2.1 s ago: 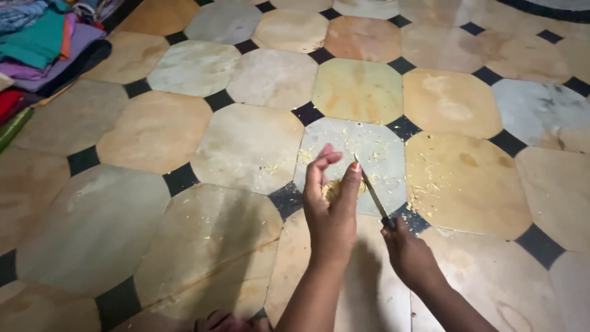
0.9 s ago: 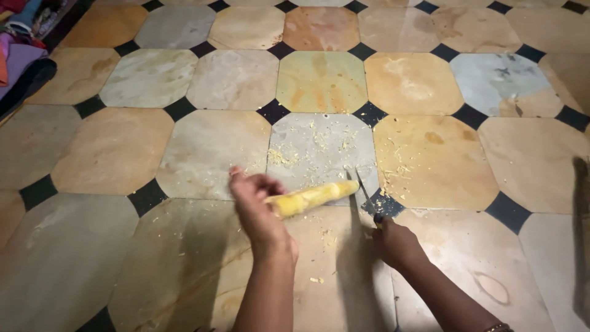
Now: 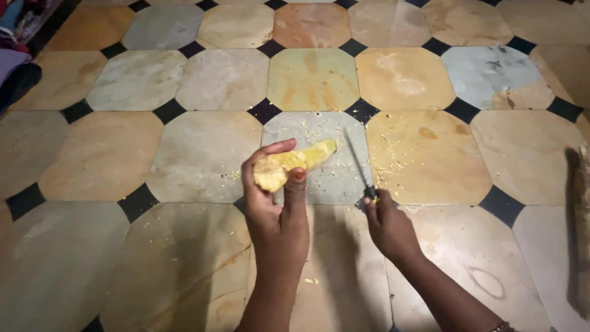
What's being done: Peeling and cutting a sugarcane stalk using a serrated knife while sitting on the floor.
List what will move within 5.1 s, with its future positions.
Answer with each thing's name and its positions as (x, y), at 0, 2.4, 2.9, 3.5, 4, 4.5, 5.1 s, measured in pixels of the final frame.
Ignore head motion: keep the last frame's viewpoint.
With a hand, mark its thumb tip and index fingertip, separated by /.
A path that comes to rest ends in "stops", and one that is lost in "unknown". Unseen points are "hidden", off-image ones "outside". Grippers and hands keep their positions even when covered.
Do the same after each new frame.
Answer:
serrated knife: (363, 175) hidden hidden (501, 169) (439, 182) (350, 184) (372, 203)
long yellow sugarcane stalk: hidden hidden hidden (249, 188) (206, 200) (190, 230) (234, 200)
left hand: (298, 168)/(281, 150) (284, 180)/(259, 169) (292, 180)/(278, 171) (124, 176)/(169, 182) (168, 175)/(171, 167) (104, 245)/(158, 199) (82, 252)/(177, 186)

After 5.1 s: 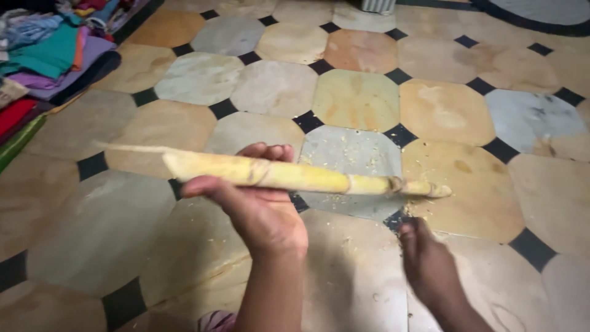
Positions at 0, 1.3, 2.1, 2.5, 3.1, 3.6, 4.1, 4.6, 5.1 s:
serrated knife: (406, 214) (412, 188) (389, 210) (402, 211) (435, 193) (451, 217) (440, 218) (439, 223) (434, 218)
long yellow sugarcane stalk: (309, 178) (319, 172) (317, 190) (302, 193) (306, 196) (289, 197) (262, 185) (239, 203) (233, 202)
left hand: (198, 193)/(258, 161) (290, 162)/(259, 153) (288, 154)/(295, 160) (263, 157)/(263, 158) (270, 165)/(278, 161) (233, 160)/(235, 145) (126, 195)/(199, 174) (157, 179)/(176, 191) (158, 187)/(170, 190)
right hand: (402, 229)/(407, 226) (421, 212)/(425, 220) (401, 223)/(406, 224) (407, 220)/(410, 222) (441, 208)/(433, 230) (450, 224)/(447, 233) (444, 225)/(434, 237) (443, 232)/(436, 248) (433, 229)/(428, 242)

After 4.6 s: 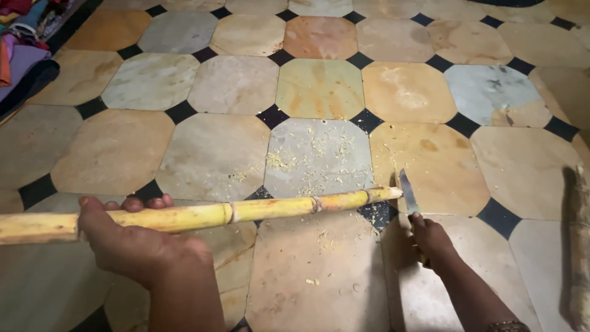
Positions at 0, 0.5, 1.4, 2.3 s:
serrated knife: (411, 205) (405, 201) (400, 197) (390, 187)
long yellow sugarcane stalk: (189, 218) (185, 215) (201, 214) (210, 209)
left hand: (82, 205)/(110, 215) (89, 213)/(110, 213) (31, 230)/(117, 204) (40, 237)/(157, 211)
right hand: (415, 214)/(411, 230) (405, 212)/(402, 225) (405, 207)/(395, 220) (391, 206)/(394, 216)

